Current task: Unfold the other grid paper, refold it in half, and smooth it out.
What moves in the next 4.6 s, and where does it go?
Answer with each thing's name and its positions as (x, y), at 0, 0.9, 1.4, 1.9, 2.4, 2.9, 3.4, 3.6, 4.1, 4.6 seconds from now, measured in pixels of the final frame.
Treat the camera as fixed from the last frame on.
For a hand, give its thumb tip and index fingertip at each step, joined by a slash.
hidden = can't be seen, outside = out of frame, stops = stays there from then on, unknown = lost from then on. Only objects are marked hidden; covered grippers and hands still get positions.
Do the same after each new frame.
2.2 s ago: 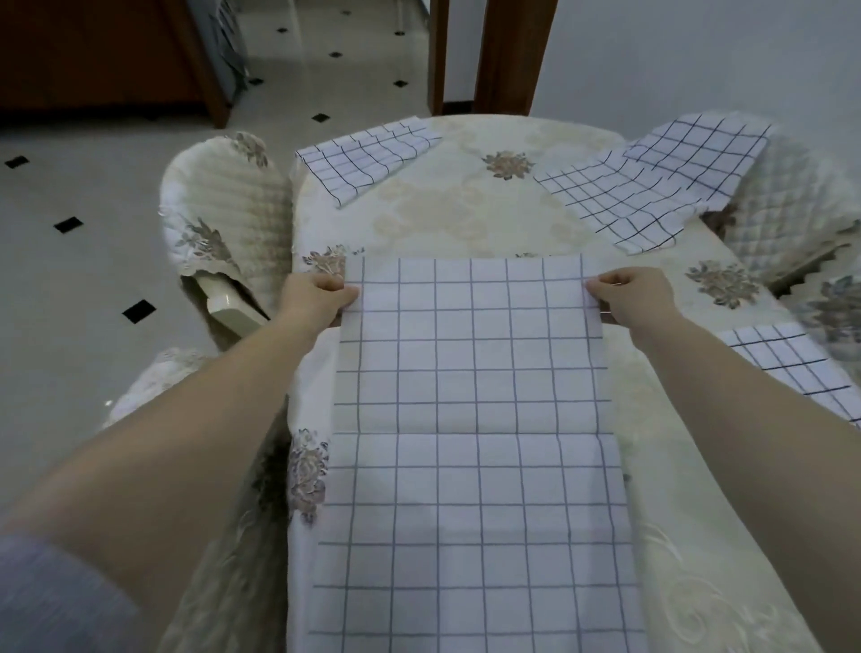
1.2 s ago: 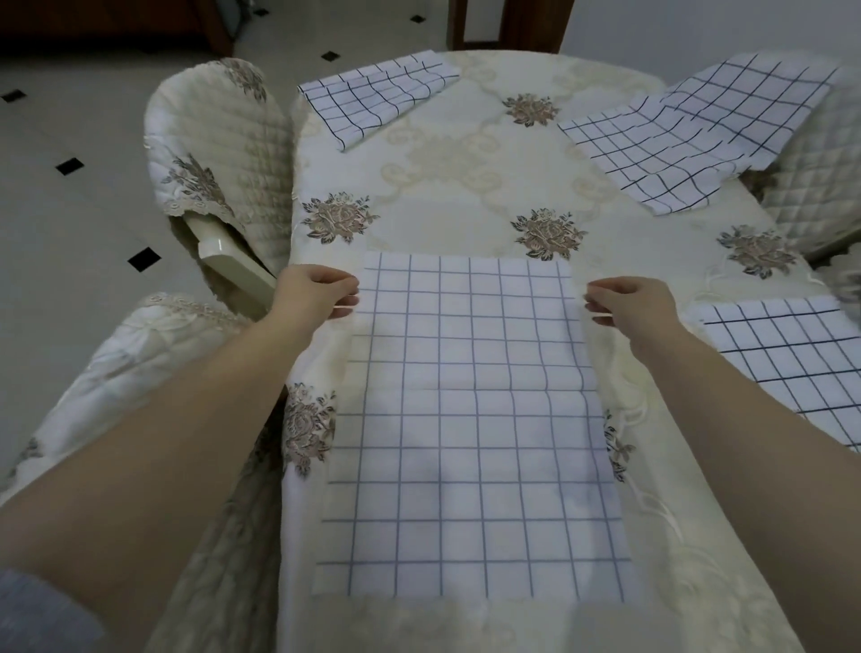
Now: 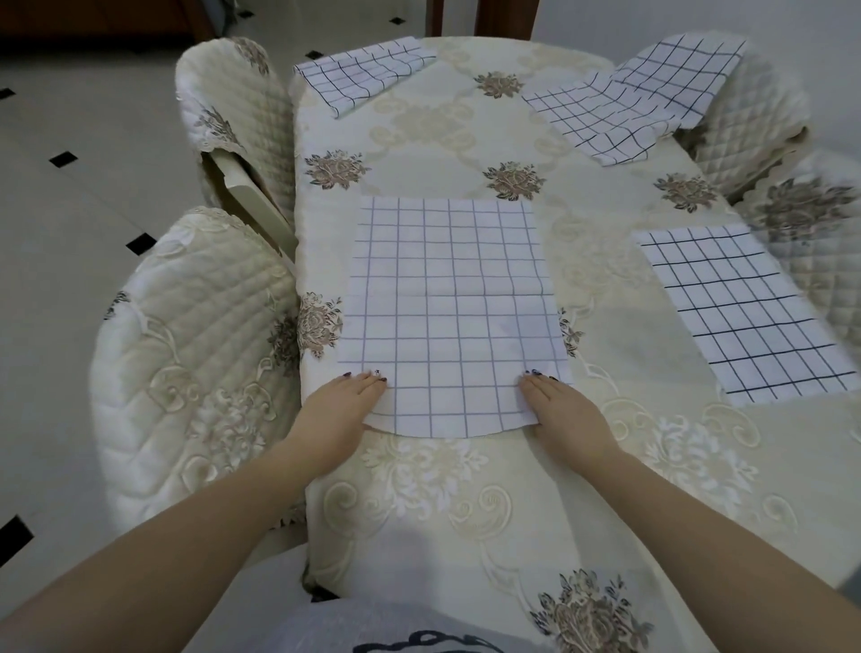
white grid-patterned sheet: (455, 303) (454, 320) (451, 374) (442, 387) (439, 377) stops
left hand: (355, 406)/(383, 371) (324, 313)/(333, 301) (325, 331)/(333, 324) (341, 331)/(331, 345) (346, 314)/(334, 325) (342, 302)/(334, 312) (415, 365)/(413, 341) (420, 420)/(427, 396) (383, 413)/(380, 374) (336, 407)/(313, 380)
right hand: (543, 440)/(527, 392) (590, 335)/(585, 329) (583, 361)/(573, 355) (552, 362)/(544, 358) (545, 336)/(549, 347) (547, 330)/(557, 340) (458, 373)/(464, 354) (436, 399)/(435, 387) (485, 427)/(492, 403) (472, 432)/(467, 431)

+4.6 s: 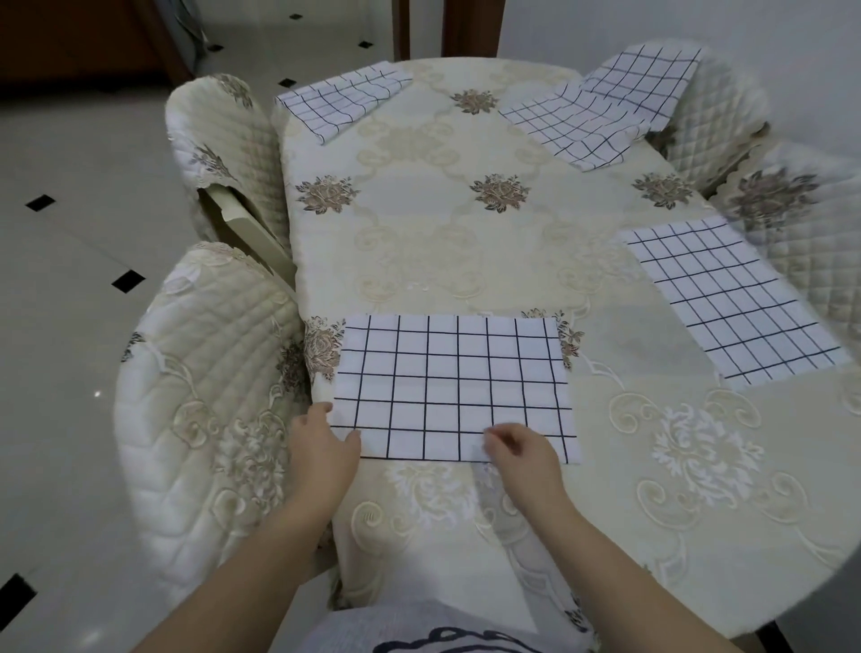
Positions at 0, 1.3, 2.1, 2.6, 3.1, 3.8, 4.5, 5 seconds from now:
white grid-patterned sheet: (452, 385) (510, 419) (483, 399) (432, 382) (422, 380) (421, 385) (414, 381) (409, 383)
left hand: (354, 427)/(327, 403) (430, 352)/(431, 371) (437, 355)/(425, 363) (370, 361)/(362, 368) (357, 382)/(347, 381) (350, 397)/(343, 400) (336, 388)/(330, 386) (330, 384)/(326, 389)
right hand: (490, 439)/(484, 438) (560, 459)/(559, 460) (569, 412)/(567, 414) (499, 362)/(502, 355) (487, 357)/(487, 350) (488, 363)/(489, 354) (481, 354)/(480, 347) (480, 359)/(479, 355)

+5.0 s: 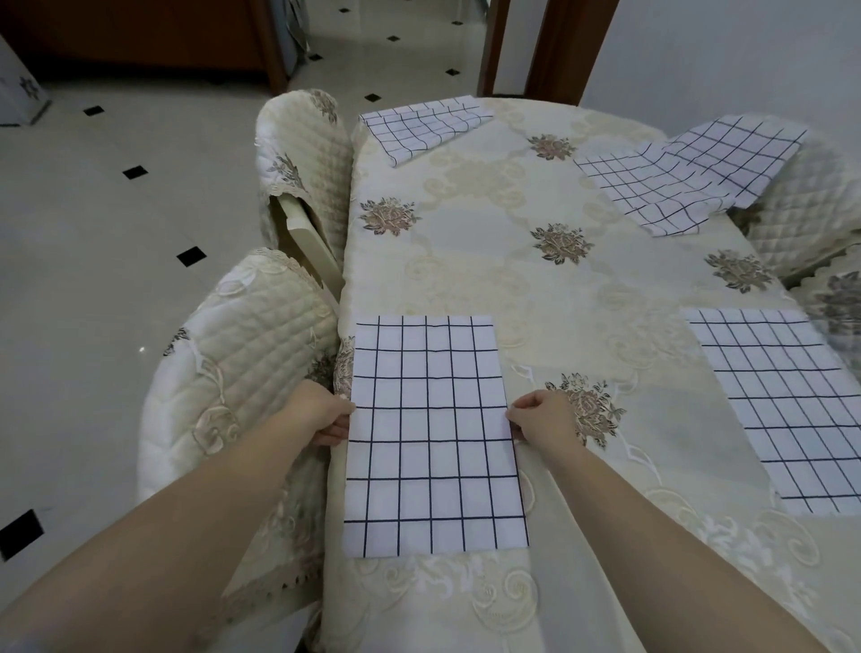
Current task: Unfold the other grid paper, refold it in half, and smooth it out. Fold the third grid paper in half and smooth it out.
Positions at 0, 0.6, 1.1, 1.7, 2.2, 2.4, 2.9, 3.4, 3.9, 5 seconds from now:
left hand: (352, 410)/(347, 415) (442, 387)/(428, 339) (415, 406)/(390, 337) (429, 496)/(413, 433) (423, 522)/(408, 441) (421, 491)/(396, 431) (237, 351)/(254, 341) outside outside outside
right hand: (508, 416)/(508, 412) (429, 371)/(435, 334) (460, 391)/(492, 337) (444, 481)/(473, 419) (459, 518)/(499, 446) (461, 499)/(494, 445) (396, 339)/(392, 321) (60, 374)/(39, 360) outside (40, 237)/(26, 240)

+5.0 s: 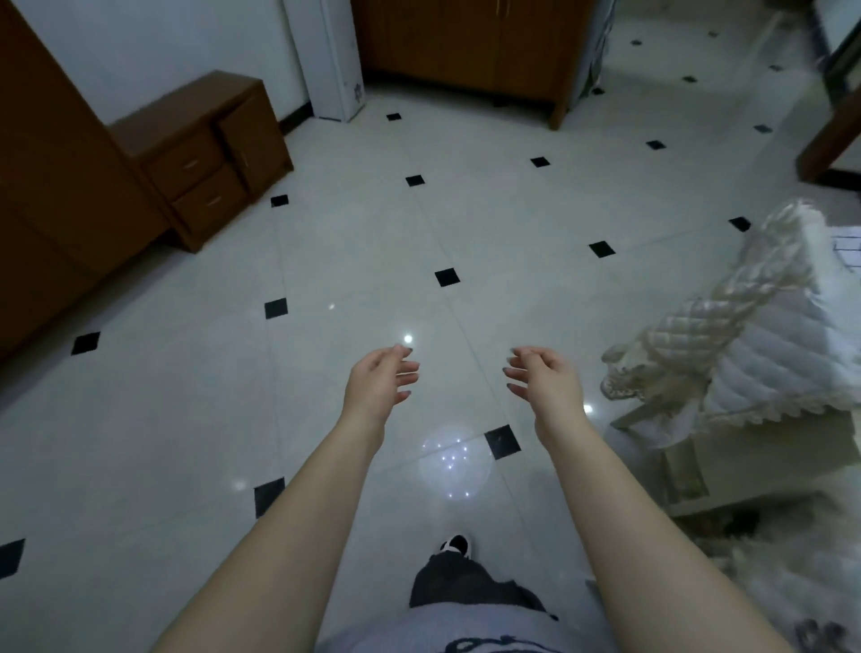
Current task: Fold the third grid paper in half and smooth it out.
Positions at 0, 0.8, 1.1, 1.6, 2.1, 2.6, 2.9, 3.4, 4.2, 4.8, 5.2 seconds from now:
white grid-patterned sheet: (848, 248) (848, 248) (848, 248) (848, 248) (848, 248) (848, 248) (848, 248) (848, 248) (848, 248) (848, 248) outside
left hand: (403, 348)/(413, 354) (523, 183)/(533, 192) (537, 128)/(546, 135) (602, 101)/(609, 108) (733, 67)/(734, 76) (818, 84)/(821, 92) outside outside outside outside outside
right hand: (526, 353)/(513, 352) (608, 233)/(598, 227) (612, 173)/(604, 167) (666, 153)/(659, 145) (776, 115)/(770, 107) (847, 134)/(841, 132) outside outside outside outside outside

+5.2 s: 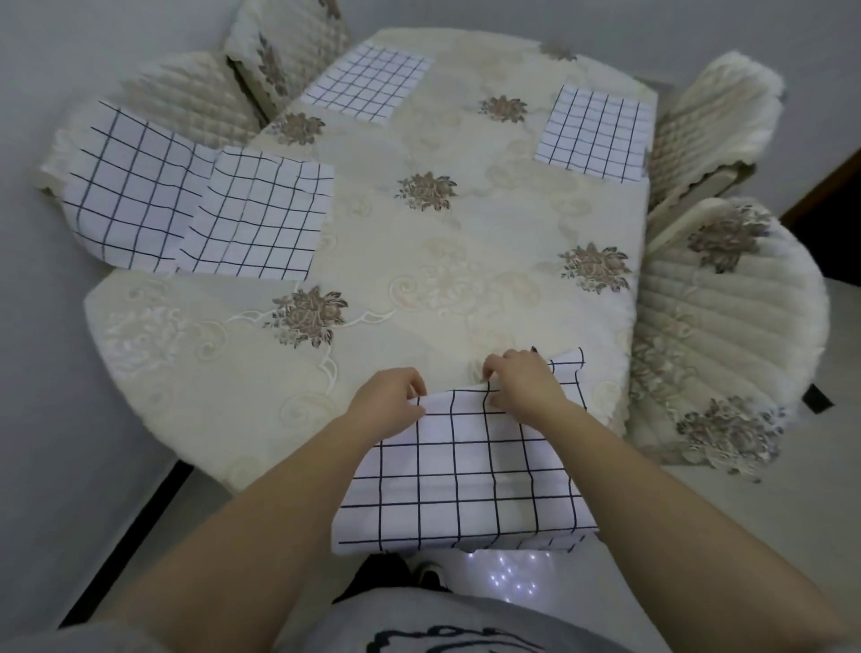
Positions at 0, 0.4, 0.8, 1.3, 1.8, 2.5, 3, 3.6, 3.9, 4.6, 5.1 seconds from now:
white grid-patterned sheet: (464, 469) (459, 458) (450, 383) (461, 192) (489, 131) (474, 272) (451, 340) (452, 338) (450, 337) (466, 343) (455, 336)
left hand: (421, 406)/(422, 391) (414, 365)/(407, 367) (405, 265)/(403, 267) (413, 74)/(423, 82) (421, 52)/(424, 58) (404, 314)/(405, 311) (375, 426)/(385, 419) (386, 375)/(369, 332) (393, 384)/(374, 353) (417, 387)/(405, 387) (424, 367)/(399, 366)
right hand: (495, 390)/(486, 370) (495, 351)/(494, 350) (498, 252)/(502, 256) (566, 66)/(556, 78) (597, 39)/(594, 47) (534, 330)/(533, 327) (494, 426)/(496, 418) (526, 437)/(557, 396) (534, 446)/(560, 412) (459, 413)/(481, 369) (480, 328)/(509, 338)

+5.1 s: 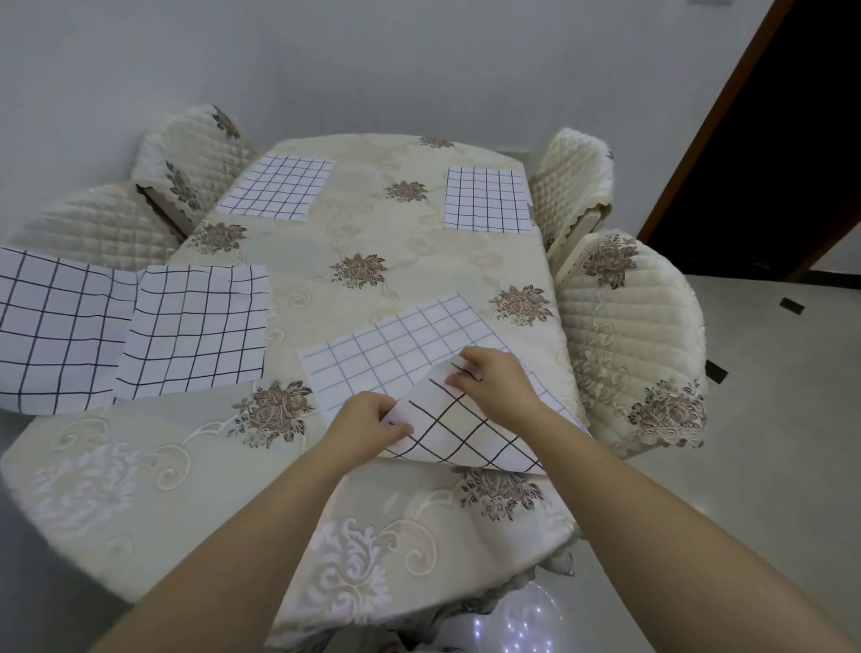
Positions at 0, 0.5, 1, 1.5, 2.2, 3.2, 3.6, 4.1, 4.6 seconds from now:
white grid-patterned sheet: (430, 390) (402, 391) (375, 400) (388, 389) (396, 394) (421, 454) (420, 447) (406, 414) (404, 413)
left hand: (408, 427)/(384, 433) (349, 415)/(323, 423) (338, 366)/(334, 360) (298, 350)/(297, 348) (269, 396)/(270, 391) (273, 485)/(285, 484) (285, 438)/(284, 441) (290, 387)/(289, 392) (292, 366)/(286, 372)
right hand: (451, 377)/(481, 378) (430, 387)/(452, 387) (384, 392)/(411, 380) (439, 370)/(462, 367) (505, 348)/(515, 351) (547, 420)/(546, 424) (526, 395)/(534, 401) (492, 357)/(501, 359) (476, 338)/(477, 342)

